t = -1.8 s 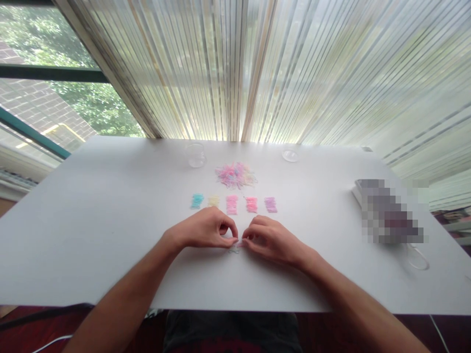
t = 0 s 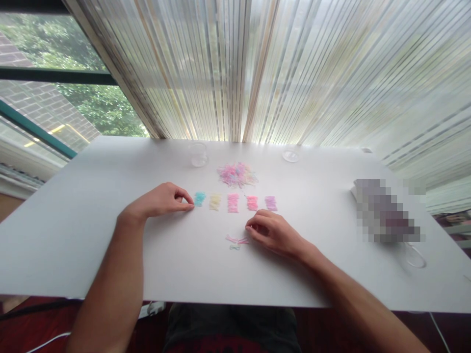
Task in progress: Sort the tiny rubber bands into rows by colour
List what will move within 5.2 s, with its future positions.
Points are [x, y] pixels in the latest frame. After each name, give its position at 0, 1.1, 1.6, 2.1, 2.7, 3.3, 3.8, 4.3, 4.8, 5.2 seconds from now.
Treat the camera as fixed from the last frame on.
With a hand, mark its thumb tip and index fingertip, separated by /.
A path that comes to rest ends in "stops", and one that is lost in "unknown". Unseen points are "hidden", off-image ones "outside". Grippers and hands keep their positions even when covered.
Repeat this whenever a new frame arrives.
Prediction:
light pink rubber band: hidden hidden [233, 240] [236, 240] [239, 239] [239, 239] [240, 236] [241, 231] stops
left hand: [193, 209]/[190, 210] [214, 213]/[209, 214] [225, 239]/[226, 241] [228, 240]/[229, 242] [234, 242]/[235, 241] [235, 240]/[233, 242] [232, 241]/[232, 241] [235, 234]/[234, 234] [233, 238]/[233, 235] [235, 229]/[237, 230]
right hand: [250, 228]/[248, 233] [249, 232]/[246, 235] [249, 244]/[249, 245] [244, 245]/[242, 242] [245, 240]/[243, 241] [245, 239]/[244, 240] [246, 236]/[244, 238] [248, 230]/[247, 233] stops

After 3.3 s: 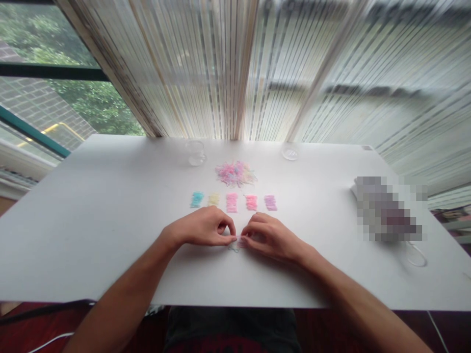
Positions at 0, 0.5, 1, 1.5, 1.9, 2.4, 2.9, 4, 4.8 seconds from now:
light pink rubber band: [238, 239] [239, 237] [240, 231] [241, 229] [242, 228] [243, 227] [243, 224] [231, 210] [231, 210]
left hand: [234, 241]/[232, 243] [231, 242]/[231, 242] [233, 235]/[233, 235] [232, 239]/[232, 236] [234, 230]/[236, 231] [234, 228]/[235, 229] [235, 226]/[235, 226] [223, 210]/[223, 210] [224, 210]/[224, 210]
right hand: [244, 240]/[243, 241] [245, 236]/[243, 239] [248, 231]/[247, 234] [251, 228]/[248, 231] [250, 230]/[247, 231] [251, 226]/[249, 229] [250, 225]/[250, 227] stops

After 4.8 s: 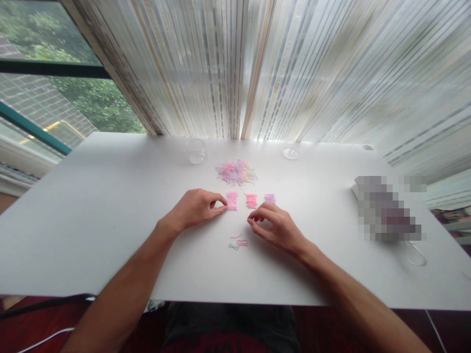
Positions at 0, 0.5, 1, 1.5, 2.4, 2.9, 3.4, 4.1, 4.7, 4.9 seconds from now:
light pink rubber band: [236, 236] [236, 236] [238, 233] [241, 226] [240, 224] [240, 220] [230, 207] stops
left hand: [225, 208]/[224, 208] [229, 229]/[229, 227] [228, 232]/[232, 235] [233, 231]/[235, 228] [233, 226]/[234, 227] [233, 223]/[234, 224] [222, 206]/[222, 207] [223, 211]/[223, 212] stops
right hand: [251, 220]/[251, 224] [250, 228]/[247, 231] [247, 233]/[243, 233] [249, 226]/[245, 228] [248, 226]/[246, 225] [250, 222]/[249, 226] stops

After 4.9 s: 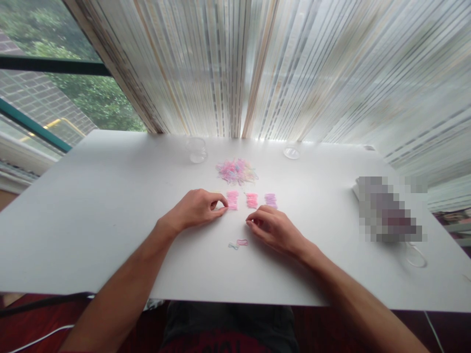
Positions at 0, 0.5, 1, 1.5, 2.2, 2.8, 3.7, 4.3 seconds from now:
purple rubber band: [242, 240] [242, 240] [242, 240] [242, 240] [243, 239] [244, 230] [245, 225] [246, 221]
left hand: [224, 209]/[224, 210] [223, 210]/[225, 209] [227, 226]/[227, 225] [226, 246]/[231, 250] [237, 240]/[238, 242] [234, 235]/[238, 232] [235, 225]/[238, 226] [237, 223]/[238, 223]
right hand: [251, 222]/[248, 226] [250, 223]/[249, 227] [251, 232]/[246, 234] [248, 243]/[249, 246] [251, 242]/[248, 243] [251, 232]/[250, 234] [255, 226]/[253, 228] [255, 223]/[253, 225]

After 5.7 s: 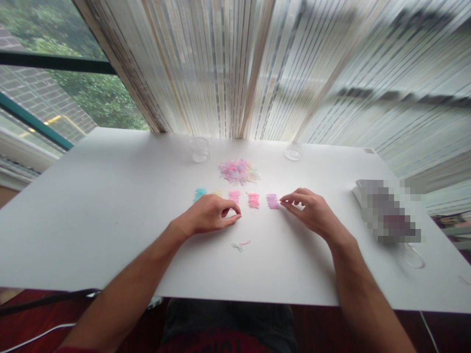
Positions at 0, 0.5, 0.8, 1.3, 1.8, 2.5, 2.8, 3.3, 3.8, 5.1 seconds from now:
left hand: [236, 217]/[237, 218] [235, 216]/[235, 218] [231, 246]/[235, 239] [234, 249]/[237, 251] [235, 251]/[237, 244] [237, 246]/[242, 243] [236, 244]/[242, 240] [238, 244]/[239, 245] stops
right hand: [282, 202]/[281, 205] [273, 200]/[269, 203] [255, 241]/[249, 241] [246, 255]/[243, 248] [249, 250]/[244, 251] [251, 246]/[244, 246] [250, 246]/[243, 246] [252, 245]/[247, 249] [250, 244]/[244, 244] [251, 241]/[247, 244]

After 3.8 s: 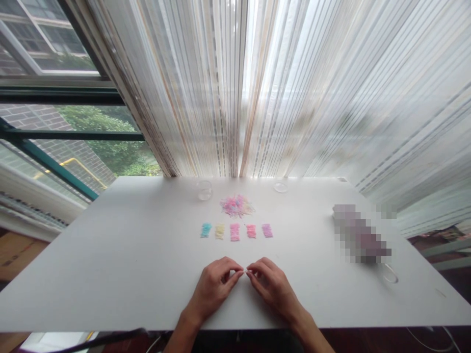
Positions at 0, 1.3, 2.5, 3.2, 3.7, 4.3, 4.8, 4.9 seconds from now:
teal rubber band: [245, 272] [245, 271] [204, 238] [204, 238] [204, 239] [204, 238] hidden hidden
left hand: [241, 272]/[243, 274] [241, 271]/[242, 273] [200, 238]/[202, 238] [200, 239]/[200, 238] [199, 239]/[200, 241] [199, 238]/[199, 240] [232, 276]/[234, 270] [236, 281]/[238, 278]

